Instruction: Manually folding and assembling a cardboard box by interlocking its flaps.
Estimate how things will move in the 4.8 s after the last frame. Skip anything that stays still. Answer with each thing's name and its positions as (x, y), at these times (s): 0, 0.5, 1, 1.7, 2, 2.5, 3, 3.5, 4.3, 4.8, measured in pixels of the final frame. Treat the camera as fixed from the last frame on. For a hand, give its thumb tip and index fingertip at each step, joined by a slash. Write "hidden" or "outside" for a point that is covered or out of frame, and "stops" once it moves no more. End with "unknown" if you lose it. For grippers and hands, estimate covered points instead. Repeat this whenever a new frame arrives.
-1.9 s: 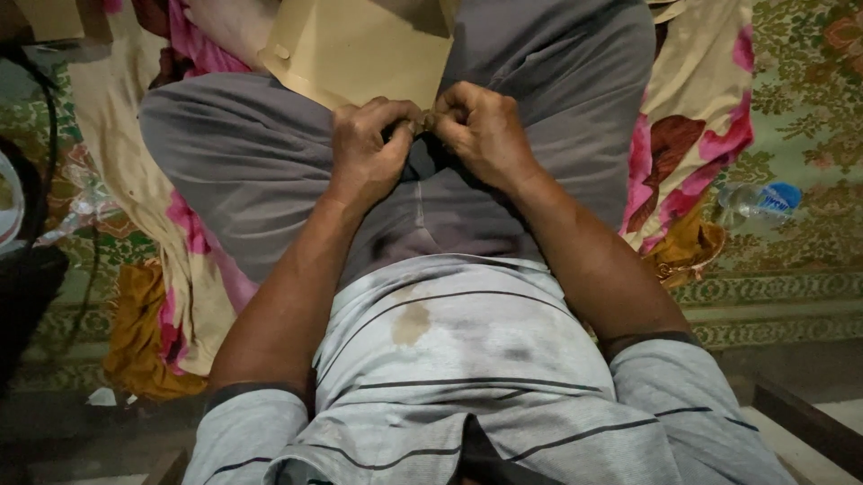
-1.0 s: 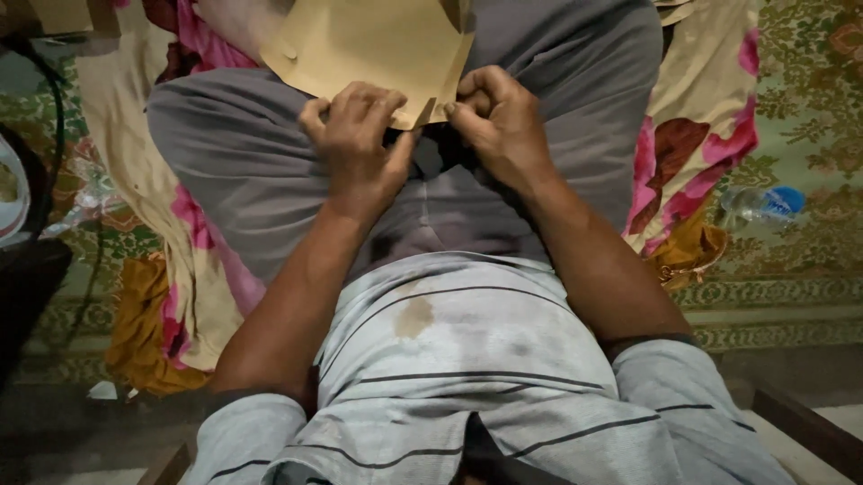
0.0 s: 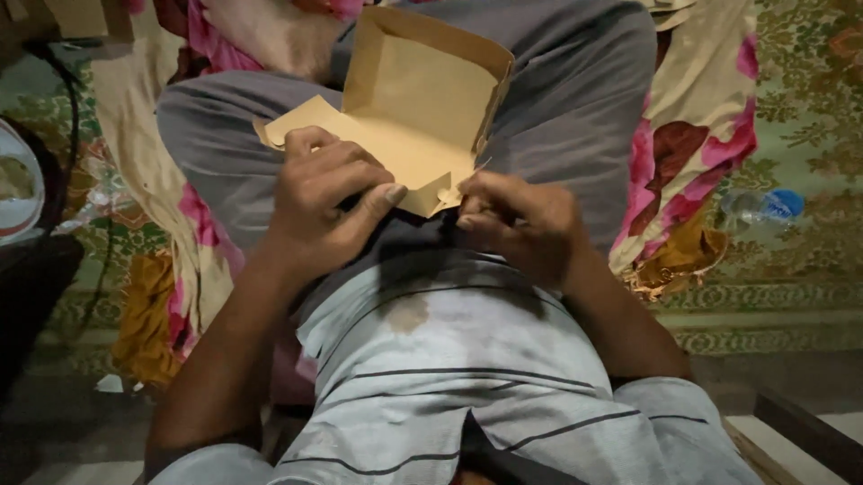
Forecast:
brown cardboard clamshell box: (405, 119) (401, 126) (397, 123) (381, 119) (379, 120) (386, 114) (391, 115) (392, 118) (400, 121) (398, 121)
left hand: (404, 184)/(391, 196) (392, 196)/(382, 210) (407, 204)/(404, 204) (396, 185)/(401, 187) (398, 189)/(400, 193) (411, 205)/(407, 208) (412, 205)/(411, 209) (412, 209)/(413, 214) (433, 224)/(426, 227) (349, 183)/(347, 170)
right hand: (465, 222)/(464, 187) (453, 216)/(447, 210) (453, 203)/(450, 200) (437, 202)/(428, 194) (437, 204)/(429, 199) (439, 201)/(428, 194) (441, 203)/(432, 198) (435, 207)/(430, 207) (458, 193)/(461, 189) (431, 226)/(437, 221)

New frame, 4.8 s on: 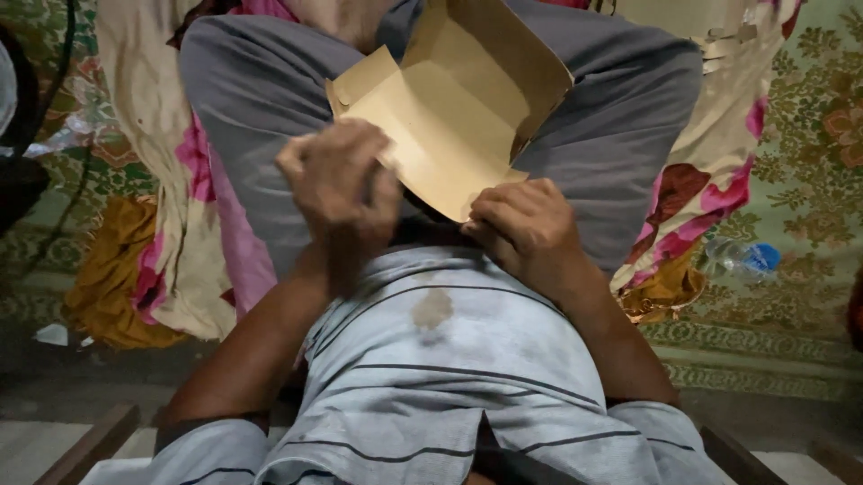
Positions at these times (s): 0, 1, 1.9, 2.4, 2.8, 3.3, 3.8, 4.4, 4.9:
brown cardboard clamshell box: (453, 108) (475, 118) (475, 127) (472, 136) (468, 129) (484, 127) (476, 120) (501, 124) (509, 117)
left hand: (387, 161)/(388, 147) (422, 183)/(417, 169) (453, 193)/(449, 191) (425, 169)/(445, 165) (425, 161)/(437, 161) (441, 141)/(455, 140) (523, 175)/(525, 177) (544, 175)/(541, 196) (531, 145)/(539, 129)
right hand: (465, 221)/(470, 217) (660, 153)/(656, 139) (479, 176)/(483, 140) (467, 187)/(474, 151) (477, 182)/(493, 149) (473, 207)/(507, 163) (501, 212)/(564, 162) (573, 197)/(585, 178) (582, 191)/(580, 183)

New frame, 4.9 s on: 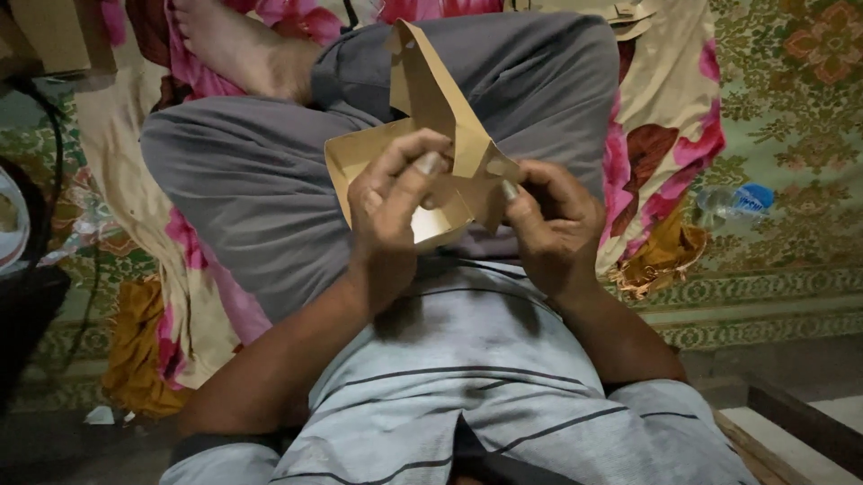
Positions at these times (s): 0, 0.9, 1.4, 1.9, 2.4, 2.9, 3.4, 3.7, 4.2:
left hand: (431, 157)/(445, 140) (475, 185)/(469, 184) (471, 193)/(467, 190) (460, 185)/(457, 182) (464, 188)/(469, 186) (459, 196)/(458, 196) (434, 170)/(439, 169) (442, 174)/(443, 170) (457, 177)/(461, 178)
right hand: (512, 183)/(509, 176) (508, 183)/(506, 176) (505, 184)/(503, 181) (513, 190)/(500, 186) (509, 191)/(498, 189) (486, 186)/(492, 176) (481, 174)/(485, 177) (482, 180)/(486, 171) (480, 167)/(488, 158)

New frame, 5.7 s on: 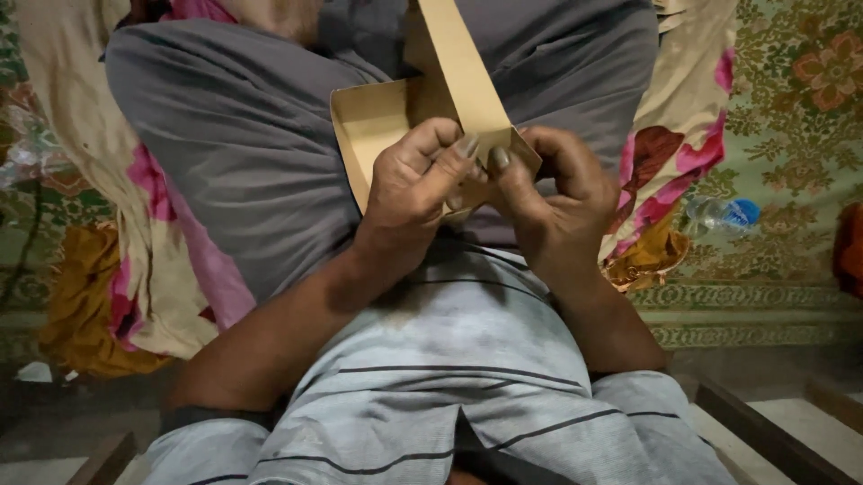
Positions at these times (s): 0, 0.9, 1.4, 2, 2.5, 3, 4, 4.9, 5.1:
brown cardboard clamshell box: (429, 105) (437, 101) (440, 101) (435, 102) (428, 101) (413, 101) (398, 105) stops
left hand: (470, 137)/(474, 154) (478, 145)/(478, 166) (483, 149)/(484, 162) (485, 153)/(486, 171) (485, 155)/(485, 174) (481, 151)/(485, 175) (477, 155)/(478, 175) (441, 132)/(476, 156) (444, 128)/(475, 149)
right hand: (507, 146)/(517, 149) (530, 175)/(532, 167) (533, 181)/(532, 175) (512, 190)/(520, 187) (514, 186)/(510, 205) (500, 186)/(514, 182) (489, 178)/(497, 169) (472, 181)/(489, 145) (467, 180)/(486, 140)

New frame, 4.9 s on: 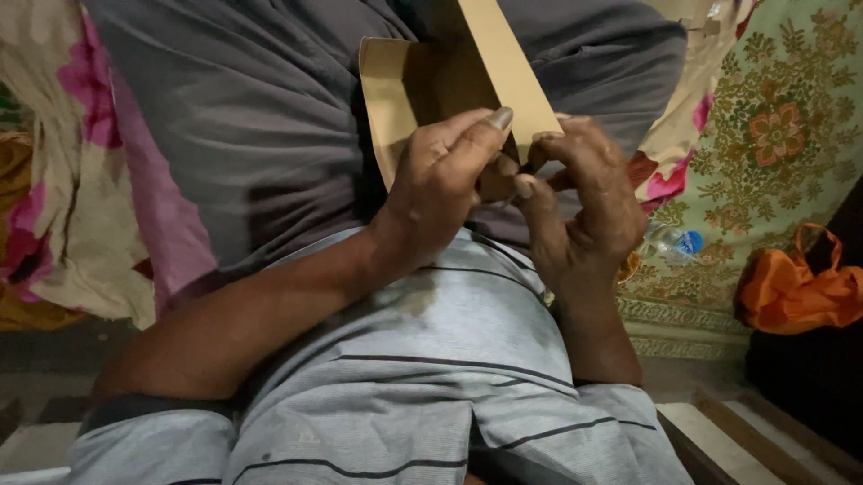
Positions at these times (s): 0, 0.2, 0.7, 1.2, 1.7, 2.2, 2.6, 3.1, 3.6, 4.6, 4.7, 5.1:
brown cardboard clamshell box: (458, 74) (455, 72) (453, 71) (460, 67) (468, 55) (468, 46) (468, 41) (463, 35) (461, 37) (480, 42) (478, 45) (472, 41)
left hand: (505, 115)/(530, 148) (509, 111)/(529, 140) (520, 128)/(518, 151) (501, 106)/(492, 140) (505, 134)/(508, 147) (557, 98)/(532, 136) (543, 78)/(518, 116) (536, 115)/(523, 121) (514, 105)/(516, 104) (518, 69)/(503, 107) (520, 70)/(498, 107) (528, 99)/(536, 102)
right hand: (523, 174)/(548, 139) (519, 172)/(548, 133) (512, 171)/(566, 127) (518, 158)/(560, 131) (525, 157)/(565, 130) (548, 167)/(589, 134) (582, 128)/(577, 117) (569, 124)/(567, 117) (559, 120)/(557, 109) (564, 117)/(563, 104) (567, 117)/(561, 107) (560, 117)/(559, 107)

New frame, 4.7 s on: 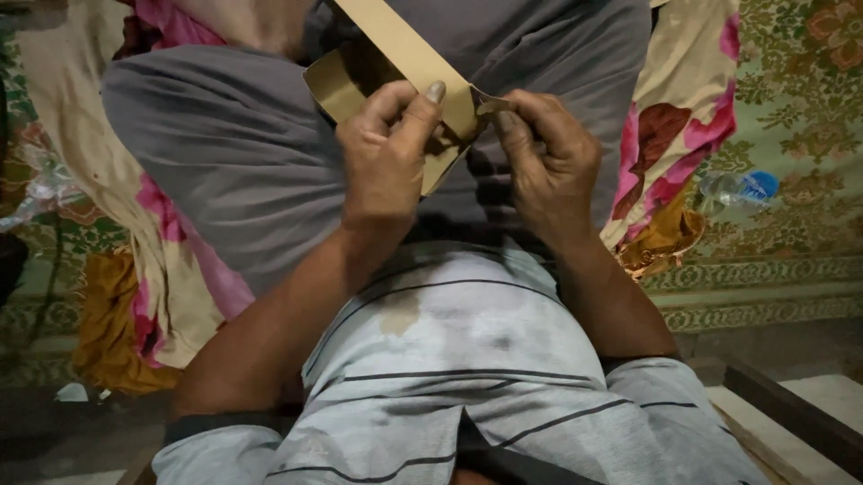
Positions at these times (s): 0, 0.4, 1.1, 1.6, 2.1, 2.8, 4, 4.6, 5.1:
left hand: (437, 89)/(431, 127) (460, 109)/(473, 108) (466, 115)/(468, 130) (468, 115)/(466, 134) (391, 80)/(416, 98) (431, 86)/(427, 119) (454, 130)/(462, 130) (459, 146)/(461, 149) (462, 151)/(461, 151)
right hand: (503, 114)/(497, 105) (498, 115)/(494, 106) (491, 121)/(486, 115) (484, 122)/(483, 114) (489, 119)/(486, 107) (495, 112)/(491, 113) (508, 135)/(498, 123) (507, 139)/(502, 132) (496, 139)/(498, 137)

